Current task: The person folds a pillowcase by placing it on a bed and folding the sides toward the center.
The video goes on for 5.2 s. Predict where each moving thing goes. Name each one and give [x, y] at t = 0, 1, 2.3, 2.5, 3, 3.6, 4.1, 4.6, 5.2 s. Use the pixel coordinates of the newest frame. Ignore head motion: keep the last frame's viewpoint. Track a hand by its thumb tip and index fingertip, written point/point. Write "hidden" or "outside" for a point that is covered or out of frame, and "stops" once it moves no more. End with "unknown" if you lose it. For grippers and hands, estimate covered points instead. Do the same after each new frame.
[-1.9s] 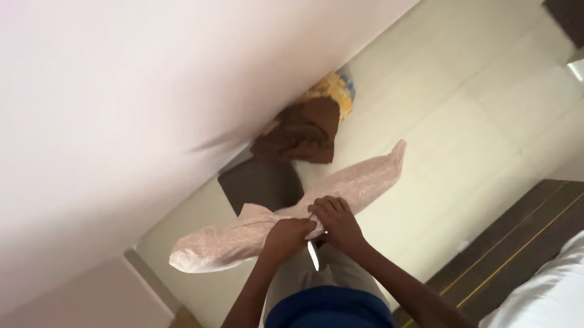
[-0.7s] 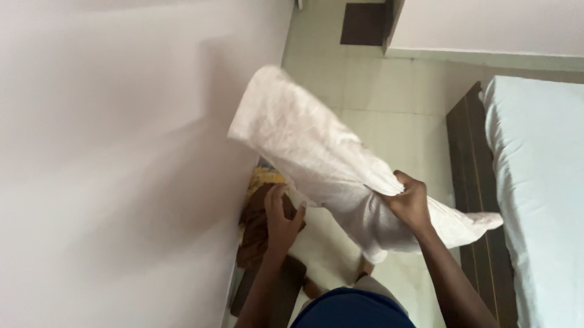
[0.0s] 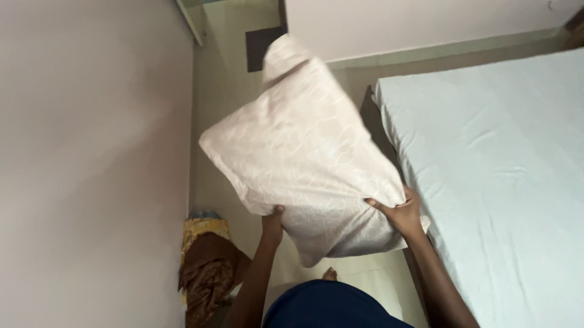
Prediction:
pale pink patterned pillowcase: [306, 164] [359, 99] [402, 22] [401, 21] [384, 6] outside outside outside outside
left hand: [280, 204]/[271, 193] [310, 124]/[308, 113] [359, 2]/[364, 3] [348, 11]/[355, 12] outside outside outside outside outside
right hand: [368, 202]/[375, 191] [405, 108]/[425, 107] [432, 41]/[449, 37] [439, 27]/[464, 18] outside outside [448, 3]/[464, 7] outside outside

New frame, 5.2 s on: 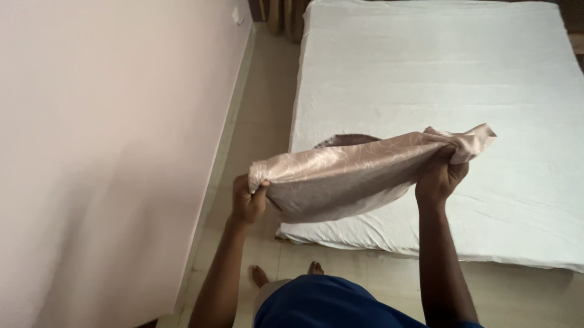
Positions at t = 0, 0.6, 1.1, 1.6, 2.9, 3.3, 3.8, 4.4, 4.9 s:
pale pink patterned pillowcase: [356, 179] [311, 164] [268, 150] [260, 136] [276, 53] [272, 33] [269, 1] outside outside
maroon striped cushion: [349, 140] [279, 159] [246, 138] [239, 130] [282, 36] [280, 23] outside outside outside
left hand: [265, 180]/[268, 178] [238, 184]/[269, 193] [220, 152]/[214, 137] [224, 151]/[218, 131] [247, 27]/[249, 25] outside outside outside outside
right hand: [451, 146]/[433, 137] [370, 119]/[364, 114] [339, 114]/[338, 107] [307, 88]/[306, 83] [342, 44]/[349, 43] [337, 45]/[341, 44] outside/[317, 1] [341, 14]/[343, 17] outside

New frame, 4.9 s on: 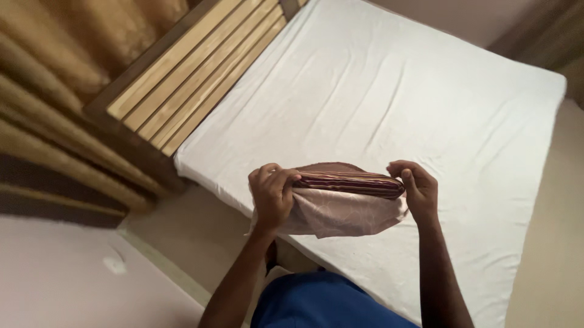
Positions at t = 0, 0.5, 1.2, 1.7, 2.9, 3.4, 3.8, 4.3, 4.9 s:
pale pink patterned pillowcase: [333, 211] [315, 186] [309, 197] [306, 203] [309, 221] [311, 215] [314, 211] [329, 200] [346, 198]
maroon striped cushion: [345, 182] [325, 162] [327, 181] [328, 187] [323, 206] [324, 200] [324, 196] [342, 175] [366, 166]
left hand: [294, 175]/[298, 174] [304, 152]/[305, 154] [306, 170]/[307, 168] [302, 184]/[298, 174] [298, 191]/[300, 183] [304, 190]/[298, 180] [300, 192]/[293, 174] [306, 186]/[302, 173] [317, 176]/[311, 141]
right hand: [403, 169]/[394, 165] [333, 171]/[338, 160] [310, 181]/[320, 166] [308, 187]/[313, 174] [311, 208]/[321, 195] [321, 197]/[321, 184] [329, 191]/[323, 183] [346, 167]/[343, 161] [375, 148]/[372, 144]

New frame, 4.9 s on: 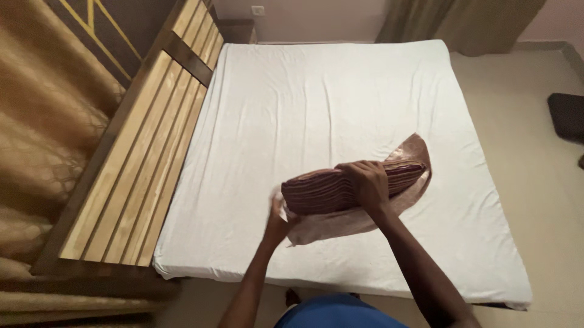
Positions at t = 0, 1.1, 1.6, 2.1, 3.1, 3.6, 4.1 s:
pale pink patterned pillowcase: [342, 224] [331, 225] [331, 222] [322, 226] [325, 239] [341, 223] [354, 225]
maroon striped cushion: [345, 189] [333, 190] [333, 182] [335, 175] [335, 201] [354, 180] [373, 176]
left hand: [306, 217]/[285, 187] [320, 193]/[309, 180] [309, 189]/[287, 177] [303, 180]/[281, 171] [326, 196]/[306, 176] [306, 183]/[282, 151] [314, 194]/[313, 181]
right hand: [344, 170]/[340, 167] [342, 169]/[348, 161] [386, 158]/[379, 151] [376, 183]/[374, 186] [330, 190]/[355, 184] [362, 158]/[380, 178] [382, 142]/[398, 166]

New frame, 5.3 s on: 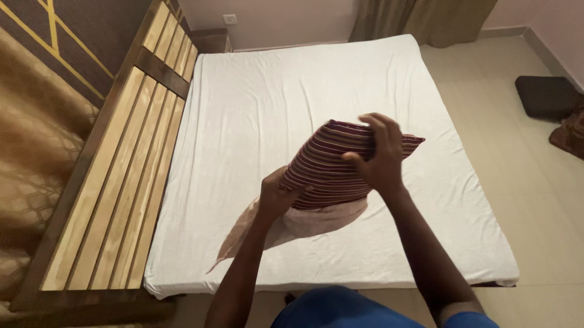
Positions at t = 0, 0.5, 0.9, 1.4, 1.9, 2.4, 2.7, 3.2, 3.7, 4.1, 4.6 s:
pale pink patterned pillowcase: [301, 224] [300, 231] [321, 226] [332, 230] [322, 236] [313, 251] [308, 239] [316, 224] [335, 220] [376, 211] [373, 227]
maroon striped cushion: [339, 164] [345, 182] [353, 182] [374, 183] [369, 180] [353, 179] [332, 157] [307, 143] [293, 129] [293, 157] [292, 191]
left hand: [312, 186]/[304, 169] [319, 200]/[306, 184] [318, 214]/[301, 196] [313, 220]/[303, 202] [333, 200]/[316, 170] [309, 181]/[303, 184] [276, 171]/[277, 178] [237, 165]/[248, 173] [223, 165]/[214, 152] [278, 153]/[236, 118] [306, 149]/[288, 147]
right hand: [340, 151]/[365, 119] [320, 155]/[342, 157] [335, 148]/[353, 157] [355, 137]/[373, 150] [331, 142]/[352, 152] [339, 147]/[358, 114] [367, 143]/[397, 109] [363, 175]/[352, 168] [349, 159]/[351, 158] [338, 174]/[346, 161] [343, 189]/[347, 170]

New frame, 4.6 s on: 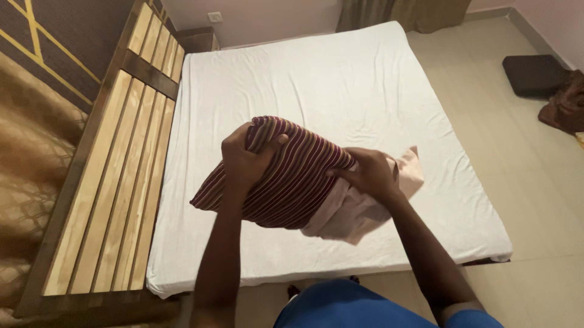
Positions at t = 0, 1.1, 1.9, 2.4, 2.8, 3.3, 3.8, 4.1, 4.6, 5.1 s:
pale pink patterned pillowcase: [360, 208] [332, 206] [325, 220] [312, 214] [312, 219] [278, 212] [244, 218] [243, 216] [274, 219] [289, 220]
maroon striped cushion: [278, 178] [270, 187] [264, 178] [292, 126] [312, 111] [330, 106] [364, 147] [356, 154] [373, 138] [395, 136]
left hand: [287, 134]/[271, 134] [271, 151]/[245, 167] [274, 145]/[235, 139] [228, 163]/[209, 150] [265, 171]/[264, 167] [287, 164]/[275, 154] [305, 172]/[299, 165] [317, 174]/[306, 160] [312, 190]/[283, 174] [306, 193]/[293, 176]
right hand: [329, 173]/[332, 154] [352, 156]/[347, 146] [301, 178]/[308, 153] [347, 135]/[360, 120] [369, 122]/[377, 112] [371, 125]/[394, 113] [300, 149]/[311, 154] [308, 140]/[321, 155] [325, 123]/[338, 142] [359, 111]/[370, 136]

